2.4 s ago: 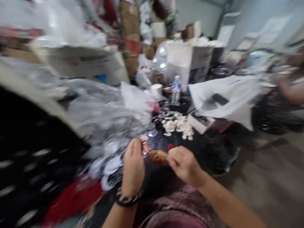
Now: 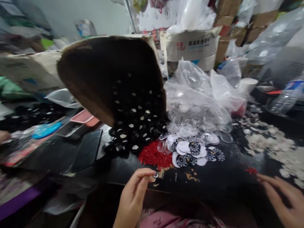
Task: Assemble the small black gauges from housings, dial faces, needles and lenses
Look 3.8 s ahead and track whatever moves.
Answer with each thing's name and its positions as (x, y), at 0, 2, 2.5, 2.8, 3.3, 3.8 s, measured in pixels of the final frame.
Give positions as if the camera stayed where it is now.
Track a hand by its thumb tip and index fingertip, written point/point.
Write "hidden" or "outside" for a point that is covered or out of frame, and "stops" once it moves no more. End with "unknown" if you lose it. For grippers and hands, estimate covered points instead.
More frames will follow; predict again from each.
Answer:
round black gauge housing: hidden hidden hidden hidden (160, 167) (166, 169)

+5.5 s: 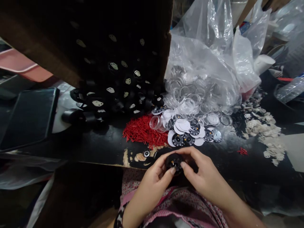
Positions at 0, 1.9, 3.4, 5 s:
round black gauge housing: (174, 164) (166, 154) (177, 151) (178, 149)
black printed dial face: (175, 165) (164, 154) (177, 151) (177, 149)
left hand: (175, 164)/(176, 151) (165, 157)/(161, 147) (181, 153)/(178, 144) (174, 150)/(175, 143)
right hand: (183, 161)/(176, 153) (181, 157)/(182, 154) (186, 153)/(184, 158) (199, 129)/(196, 124)

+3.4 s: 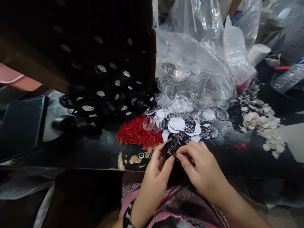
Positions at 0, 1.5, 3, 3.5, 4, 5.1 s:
left hand: (174, 154)/(172, 144) (168, 150)/(171, 143) unknown
right hand: (180, 153)/(178, 158) (194, 126)/(190, 122) (201, 122)/(207, 110) (269, 149)/(280, 143) (255, 155)/(248, 151) (172, 161)/(167, 164)

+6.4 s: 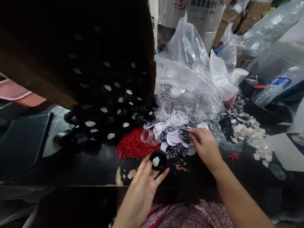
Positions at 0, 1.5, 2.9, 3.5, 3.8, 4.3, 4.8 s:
round black gauge housing: (158, 160) (165, 168) (150, 163) (161, 162) (162, 164) (160, 171) (160, 168)
black printed dial face: (186, 135) (166, 168) (151, 162) (162, 160) (163, 163) (162, 165) (161, 167)
left hand: (150, 159)/(155, 153) (162, 169)/(165, 157) (150, 162)/(154, 154) (159, 163)/(158, 152) (164, 168)/(162, 158) (161, 178)/(161, 165) (162, 171)/(162, 158)
right hand: (192, 134)/(189, 133) (170, 162)/(171, 162) (167, 162)/(169, 164) (167, 165)/(166, 169) (169, 166)/(168, 172) (168, 173)/(168, 182) (168, 168)/(164, 168)

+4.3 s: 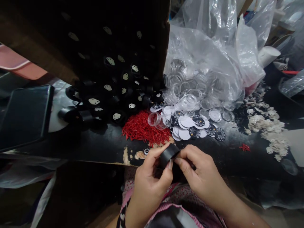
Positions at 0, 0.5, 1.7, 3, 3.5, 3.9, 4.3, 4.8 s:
round black gauge housing: (169, 155) (169, 152) (159, 147) hidden hidden hidden hidden hidden
round black gauge housing: hidden hidden hidden (112, 116) (149, 147) (158, 150) (168, 149) (171, 152)
black printed dial face: (171, 150) (170, 151) (159, 147) hidden hidden hidden hidden hidden
black printed dial face: hidden hidden hidden hidden hidden (175, 139) (169, 149) (172, 152)
left hand: (169, 162)/(170, 149) (171, 155)/(170, 142) (160, 144)/(162, 133) (118, 117)/(108, 112) (138, 142)/(149, 134) (146, 143)/(159, 136) (164, 149)/(167, 138) (168, 150)/(172, 142)
right hand: (178, 158)/(178, 167) (177, 153)/(173, 152) (167, 143)/(156, 134) (190, 128)/(189, 120) (205, 120)/(201, 116) (181, 140)/(179, 136) (175, 145)/(173, 144) (177, 148)/(177, 149)

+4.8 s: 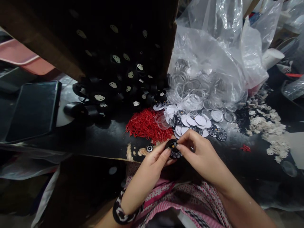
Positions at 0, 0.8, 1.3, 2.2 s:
round black gauge housing: (174, 149) (153, 151) (160, 140) (170, 143)
black printed dial face: (174, 149) (154, 150) (161, 140) (172, 142)
left hand: (170, 148)/(174, 140) (157, 153)/(156, 143) (157, 140)/(159, 132) (172, 146)/(170, 137)
right hand: (179, 145)/(179, 146) (175, 147)/(172, 147) (173, 139)/(173, 140) (177, 145)/(177, 149)

